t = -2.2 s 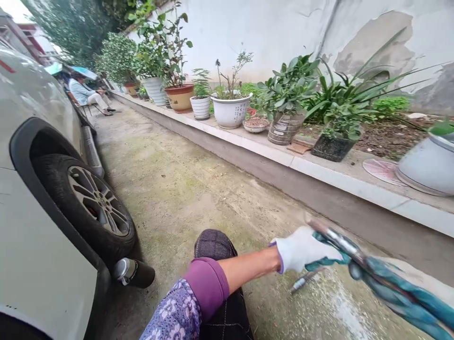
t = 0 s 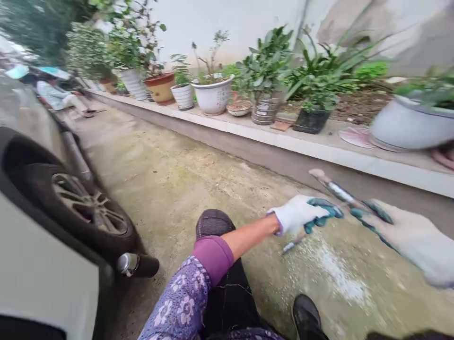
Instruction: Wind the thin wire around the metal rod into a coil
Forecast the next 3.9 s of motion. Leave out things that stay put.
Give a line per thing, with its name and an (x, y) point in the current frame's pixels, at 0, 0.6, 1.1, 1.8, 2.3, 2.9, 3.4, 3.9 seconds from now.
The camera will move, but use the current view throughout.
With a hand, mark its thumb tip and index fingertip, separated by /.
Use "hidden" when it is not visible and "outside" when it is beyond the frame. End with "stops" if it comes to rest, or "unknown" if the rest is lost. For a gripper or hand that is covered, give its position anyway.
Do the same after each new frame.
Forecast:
metal rod with thick wire coil: (344, 195) (335, 204) (335, 216) (326, 193) (336, 231) (323, 211) (326, 200) (321, 255)
slim metal rod wrapped with wire: (293, 244) (326, 243) (324, 242) (326, 248) (320, 250) (311, 253) (304, 254) (298, 252)
left hand: (332, 215)/(340, 219) (318, 214)/(320, 216) (327, 233)/(331, 233) (316, 220)/(319, 222) unknown
right hand: (359, 212)/(355, 211) (354, 222)/(352, 226) (353, 232)/(356, 232) (336, 211)/(340, 217) (348, 242)/(353, 244) (340, 223)/(343, 225) (336, 211)/(340, 219) (342, 261)/(350, 266)

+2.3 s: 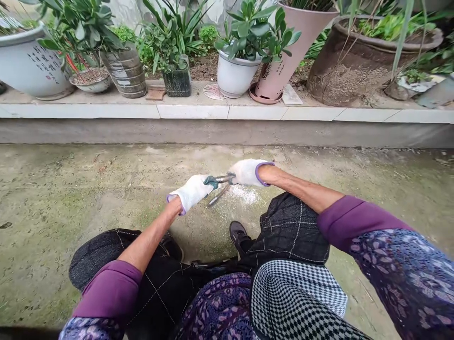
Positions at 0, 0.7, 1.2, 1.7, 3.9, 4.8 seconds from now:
metal rod with thick wire coil: (223, 178) (211, 169) (207, 160) (221, 202) (213, 172) (206, 163)
slim metal rod wrapped with wire: (217, 201) (213, 208) (209, 212) (206, 213) (209, 235) (211, 229)
right hand: (230, 182)/(234, 181) (222, 172)/(225, 172) (214, 166)/(220, 170) (231, 198)/(236, 197) (223, 181)/(227, 194) (216, 174)/(214, 166)

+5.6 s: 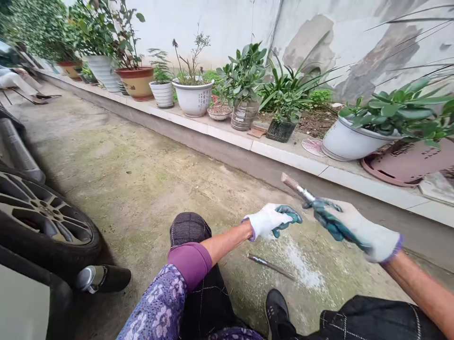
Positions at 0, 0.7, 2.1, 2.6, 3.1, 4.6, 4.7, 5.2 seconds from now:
metal rod with thick wire coil: (304, 193) (294, 226) (301, 225) (295, 203) (302, 236) (306, 231) (302, 219) (290, 208)
slim metal rod wrapped with wire: (271, 266) (273, 271) (288, 271) (284, 270) (286, 269) (284, 257) (280, 258) (275, 259)
left hand: (298, 222)/(305, 224) (288, 236)/(285, 238) (298, 236)/(297, 236) (291, 215)/(288, 217) (291, 236)/(294, 237) (299, 239)/(297, 237) (301, 230)/(297, 230) (293, 205)/(294, 205)
right hand: (311, 207)/(314, 217) (304, 232)/(308, 237) (309, 233)/(315, 234) (304, 211)/(301, 216) (311, 243)/(321, 246) (312, 239)/(317, 241) (307, 228)/(309, 227) (292, 214)/(295, 212)

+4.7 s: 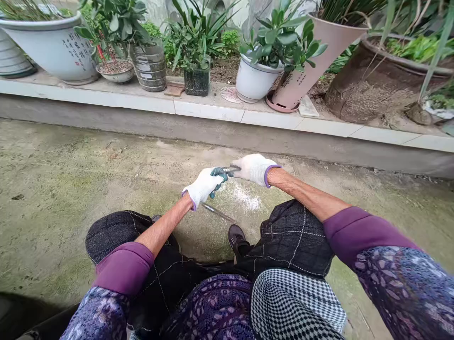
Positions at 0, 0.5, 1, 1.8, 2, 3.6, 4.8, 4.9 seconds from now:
metal rod with thick wire coil: (228, 170) (217, 165) (220, 155) (214, 161) (212, 165) (227, 168) stops
slim metal rod wrapped with wire: (218, 212) (211, 217) (216, 216) (212, 218) (211, 222) (212, 214) (211, 220) (210, 220)
left hand: (227, 180)/(225, 182) (213, 162)/(215, 162) (219, 177)/(222, 175) (218, 184)/(222, 180) (218, 176)/(220, 173) (226, 183)/(224, 185) (225, 184)/(225, 186) (224, 178)/(224, 180)
right hand: (233, 176)/(235, 174) (219, 169)/(222, 166) (227, 163)/(228, 166) (218, 169)/(227, 173) (220, 174)/(228, 177) (233, 173)/(238, 172) unknown

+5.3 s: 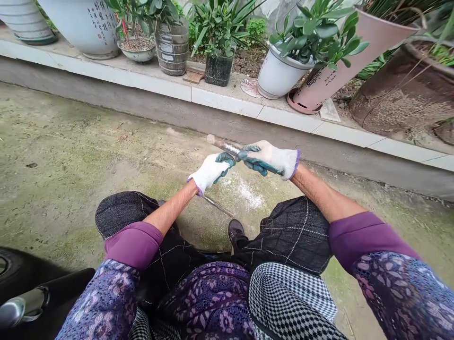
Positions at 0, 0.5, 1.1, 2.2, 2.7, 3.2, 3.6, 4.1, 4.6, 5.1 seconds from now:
metal rod with thick wire coil: (231, 149) (241, 184) (235, 163) (230, 154) (236, 160) (231, 143) (245, 160) (241, 168) (224, 139) (239, 182)
slim metal rod wrapped with wire: (217, 206) (221, 207) (217, 208) (216, 208) (221, 211) (218, 212) (213, 211) (218, 211) (205, 214) (210, 208)
left hand: (232, 165)/(231, 168) (234, 183)/(235, 183) (233, 166)/(238, 161) (232, 173)/(234, 173) (242, 159)/(242, 167) (238, 153)/(239, 157) (239, 168)/(241, 168) (240, 177)/(242, 179) (227, 156)/(226, 160) (227, 171)/(231, 172)
right hand: (236, 157)/(239, 162) (247, 186)/(249, 186) (237, 170)/(241, 168) (232, 166)/(226, 162) (242, 171)/(236, 165) (246, 153)/(243, 150) (258, 168)/(254, 175) (250, 174)/(252, 176) (233, 149)/(235, 156) (251, 186)/(258, 187)

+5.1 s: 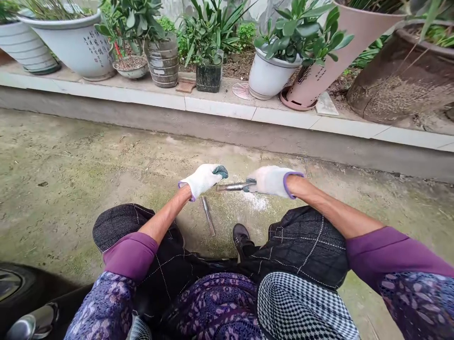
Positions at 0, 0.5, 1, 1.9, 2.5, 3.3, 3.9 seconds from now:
metal rod with thick wire coil: (236, 186) (222, 143) (230, 193) (224, 151) (240, 176) (226, 174) (234, 167)
slim metal rod wrapped with wire: (209, 215) (201, 218) (206, 216) (202, 217) (205, 214) (196, 209) (200, 208)
left hand: (222, 177)/(227, 177) (222, 165)/(227, 164) (224, 178)/(228, 179) (225, 173)/(229, 171) (233, 182)/(235, 183) (224, 178)/(228, 178) (231, 168)/(235, 163)
right hand: (248, 189)/(256, 190) (229, 151)/(236, 158) (244, 197)/(251, 198) (232, 162)/(235, 165) (248, 181)/(252, 182) (238, 181)/(239, 186) (240, 174)/(242, 176)

